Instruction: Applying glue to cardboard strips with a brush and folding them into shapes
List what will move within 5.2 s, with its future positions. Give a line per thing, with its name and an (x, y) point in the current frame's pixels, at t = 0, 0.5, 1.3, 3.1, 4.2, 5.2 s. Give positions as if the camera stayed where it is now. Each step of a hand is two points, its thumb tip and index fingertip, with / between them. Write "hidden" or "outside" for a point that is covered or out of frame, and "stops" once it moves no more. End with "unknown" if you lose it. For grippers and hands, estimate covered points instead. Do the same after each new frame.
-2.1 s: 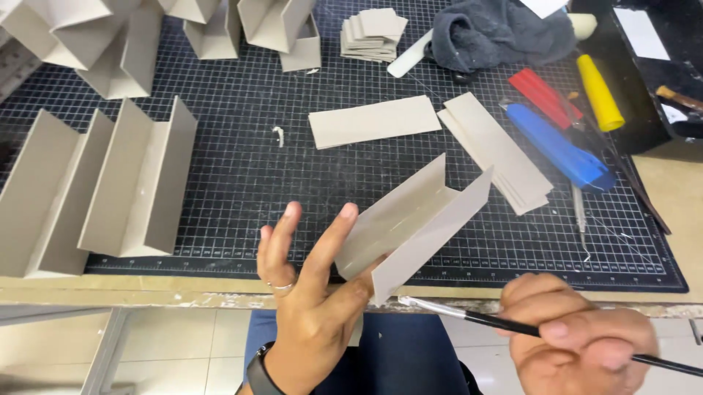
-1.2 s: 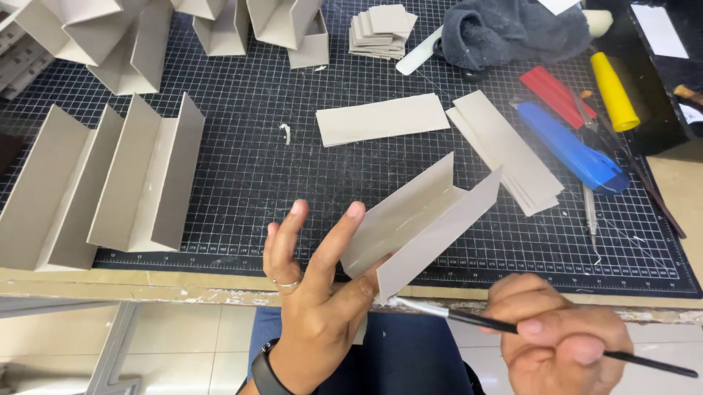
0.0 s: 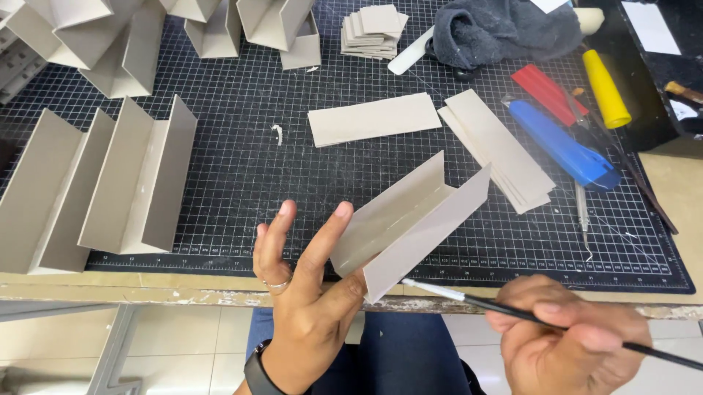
thin black-handled glue brush: (552, 323) (539, 332) (675, 246) hidden (580, 296) (599, 241)
left hand: (366, 274)/(368, 281) (365, 273)/(366, 284) (362, 266)/(352, 294) (370, 267)/(365, 288) stops
right hand: (601, 336)/(560, 310) (570, 339)/(537, 315) outside unknown

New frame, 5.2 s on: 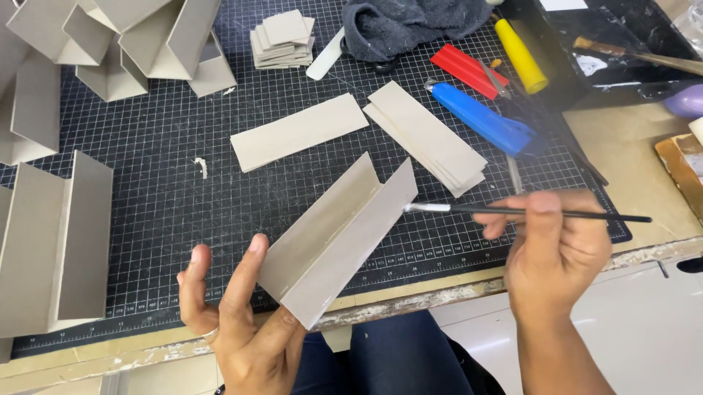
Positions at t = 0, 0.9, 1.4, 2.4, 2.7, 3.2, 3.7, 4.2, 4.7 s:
thin black-handled glue brush: (527, 212) (535, 202) (520, 220) (522, 236) (527, 232) (527, 238) (502, 279) (511, 272) (497, 308)
left hand: (315, 291)/(309, 302) (303, 286)/(307, 298) (300, 286)/(307, 294) (302, 284)/(302, 291) (300, 284)/(302, 290) (308, 288)/(302, 296) (307, 284)/(306, 298) stops
right hand: (541, 199)/(525, 207) (553, 189)/(532, 199) (542, 204)/(525, 214) (550, 238)/(526, 232) (551, 231)/(523, 223) (543, 242)/(514, 235) (527, 284)/(498, 274) (528, 285)/(496, 272) (522, 325)/(485, 303)

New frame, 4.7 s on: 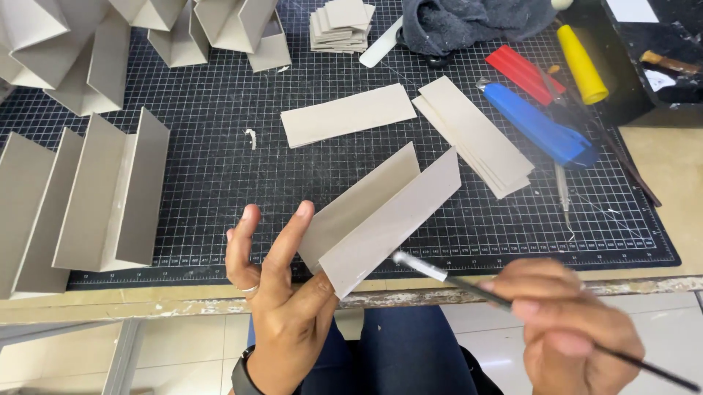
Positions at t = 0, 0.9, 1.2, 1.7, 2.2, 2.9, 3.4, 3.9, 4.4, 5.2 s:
U-shaped folded cardboard piece: (379, 218) (381, 217) (381, 216) (382, 216) (380, 217) (376, 221) (377, 220) (370, 224) (356, 228) (371, 224)
thin black-handled glue brush: (533, 314) (488, 335) (489, 334) (534, 307) (524, 317) (579, 243) (586, 252) outside outside outside
left hand: (339, 262)/(336, 281) (341, 267)/(343, 279) (340, 266)/(340, 281) (343, 266)/(342, 281) (339, 263)/(346, 275) (341, 267)/(331, 287) (343, 266)/(340, 277) (330, 265)/(323, 283) (322, 268)/(320, 265) (343, 272)/(331, 276)
right hand: (560, 333)/(520, 307) (527, 358)/(486, 329) (531, 362)/(483, 328) (561, 325)/(520, 303) (560, 335)/(516, 307) (594, 248)/(568, 239) (600, 246)/(573, 245) outside outside outside

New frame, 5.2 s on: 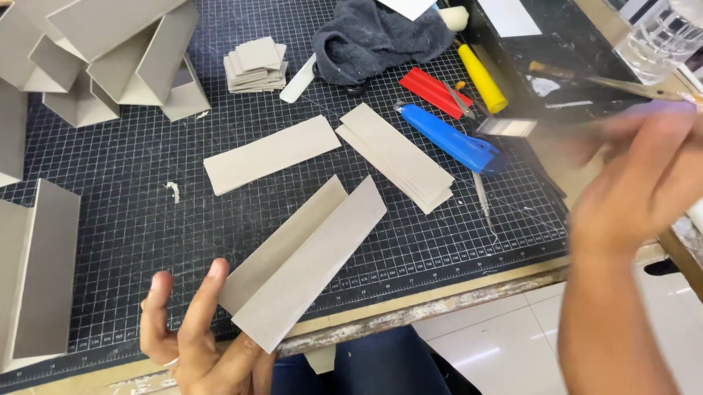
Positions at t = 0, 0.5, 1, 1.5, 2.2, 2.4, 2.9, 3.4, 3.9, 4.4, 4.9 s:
U-shaped folded cardboard piece: (303, 260) (304, 261) (303, 261) (304, 260) (304, 260) (303, 260) (304, 260) (306, 258) (311, 255) stops
thin black-handled glue brush: (610, 128) (489, 267) (490, 270) (491, 258) (493, 249) (483, 266) (497, 244) (489, 265) (479, 291) (483, 304) (451, 335)
left hand: (277, 316)/(270, 321) (270, 311)/(276, 315) (272, 314)/(277, 317) (272, 311)/(278, 317) (271, 311)/(279, 319) (274, 310)/(278, 314) (273, 309)/(279, 316) (275, 311)/(276, 317) (280, 309)/(278, 323) (279, 304)/(284, 319) (278, 304)/(286, 314)
right hand: (664, 120)/(610, 123) (504, 262)/(475, 258) (501, 266)/(474, 260) (501, 260)/(475, 251) (504, 251)/(480, 241) (499, 262)/(472, 254) (515, 234)/(490, 233) (498, 267)/(475, 258) (498, 293)/(471, 280) (497, 313)/(471, 299) (469, 352)/(436, 326)

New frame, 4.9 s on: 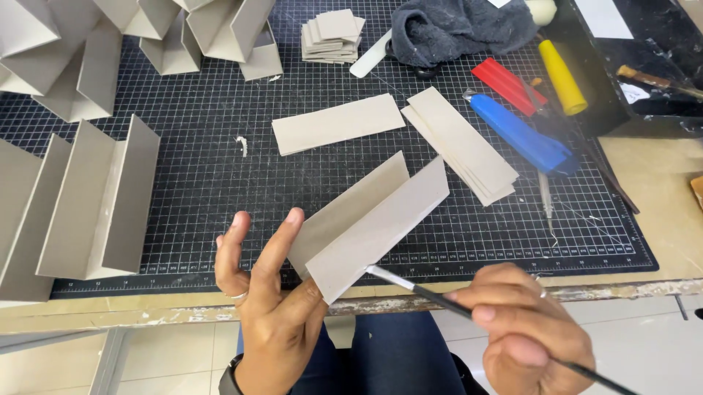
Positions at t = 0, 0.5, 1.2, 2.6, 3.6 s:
thin black-handled glue brush: (505, 330) (498, 341) (468, 353) (545, 279) (681, 224)
left hand: (327, 270)/(332, 282) (333, 272)/(334, 283) (335, 272)/(338, 282) (330, 270)/(329, 287) (325, 270)/(321, 290)
right hand: (527, 348)/(486, 319) (518, 351)/(493, 334) (474, 368)/(462, 349) (565, 296)/(527, 272) (701, 219)/(662, 213)

